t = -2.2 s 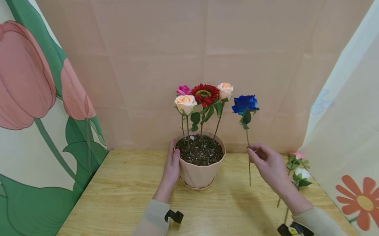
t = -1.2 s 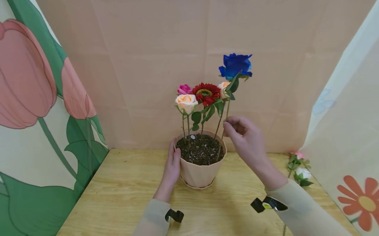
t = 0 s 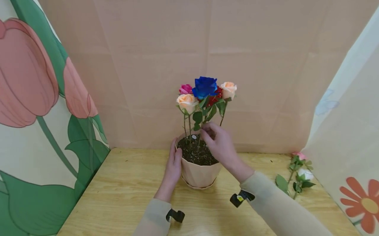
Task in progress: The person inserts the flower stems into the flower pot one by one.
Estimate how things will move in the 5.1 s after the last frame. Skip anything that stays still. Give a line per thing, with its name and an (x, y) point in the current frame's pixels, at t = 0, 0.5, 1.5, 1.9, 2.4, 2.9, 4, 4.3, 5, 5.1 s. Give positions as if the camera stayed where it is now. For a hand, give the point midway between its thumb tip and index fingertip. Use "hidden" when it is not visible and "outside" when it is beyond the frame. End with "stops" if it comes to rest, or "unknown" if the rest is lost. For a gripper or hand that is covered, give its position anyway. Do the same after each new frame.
blue rose: (205, 90) (208, 94) (209, 99) (207, 100) stops
right hand: (207, 130) (207, 134) (206, 138) (206, 138) (207, 138) (216, 138) (272, 145) (286, 148) (302, 159) (303, 161)

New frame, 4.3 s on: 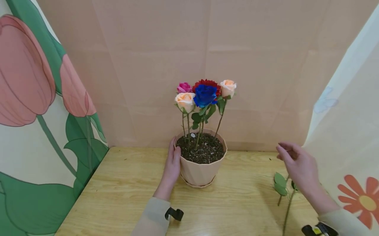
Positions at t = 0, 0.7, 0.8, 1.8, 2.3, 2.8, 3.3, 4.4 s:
light pink rose: (298, 156) (298, 156) (298, 156) (298, 156) (298, 156) (299, 155) (294, 156) (283, 154)
right hand: (285, 146) (301, 157) (302, 160) (293, 173) (291, 174) (292, 176) (282, 180) (280, 177)

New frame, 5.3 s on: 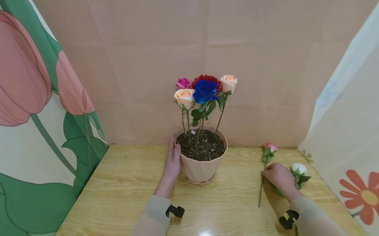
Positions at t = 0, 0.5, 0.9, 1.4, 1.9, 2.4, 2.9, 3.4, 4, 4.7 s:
light pink rose: (270, 149) (271, 150) (269, 150) (267, 149) (266, 149) (267, 149) (262, 149) (248, 147) (233, 147) (231, 144)
right hand: (271, 172) (271, 169) (273, 168) (271, 166) (269, 169) (272, 169) (264, 170) (256, 171) (251, 172) (252, 171)

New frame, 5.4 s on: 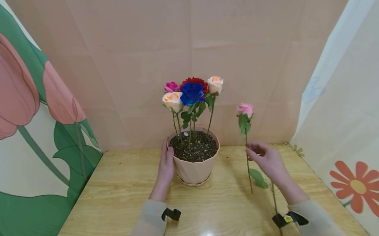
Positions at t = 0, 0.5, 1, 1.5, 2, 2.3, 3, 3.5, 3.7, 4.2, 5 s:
light pink rose: (245, 112) (263, 85) (243, 66) (227, 69) (216, 81) (211, 88) (207, 93) (207, 93) (210, 93) stops
right hand: (253, 148) (254, 132) (235, 116) (220, 113) (212, 119) (210, 124) (206, 128) (205, 129) (205, 130) (212, 128) (256, 140)

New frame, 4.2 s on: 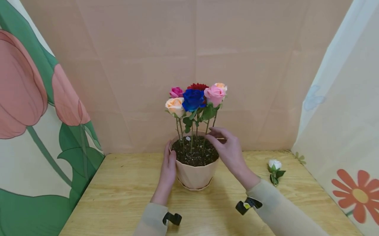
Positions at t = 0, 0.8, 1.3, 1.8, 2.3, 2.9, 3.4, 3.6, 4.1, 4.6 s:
white rose: (275, 167) (275, 167) (275, 167) (275, 167) (275, 167) (275, 167) (274, 165) (273, 166) (267, 164) (265, 160)
right hand: (214, 133) (258, 145) (278, 162) (287, 181) (287, 193) (284, 195) (284, 195) (284, 195) (284, 196) (282, 190)

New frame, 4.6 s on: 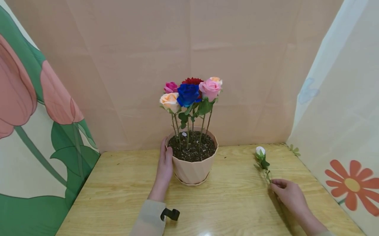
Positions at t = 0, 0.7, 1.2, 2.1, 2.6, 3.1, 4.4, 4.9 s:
white rose: (261, 153) (271, 132) (279, 107) (260, 59) (240, 68) (226, 82) (226, 84) (221, 90)
right hand: (278, 183) (277, 171) (268, 153) (236, 118) (223, 119) (215, 126) (214, 127) (214, 131)

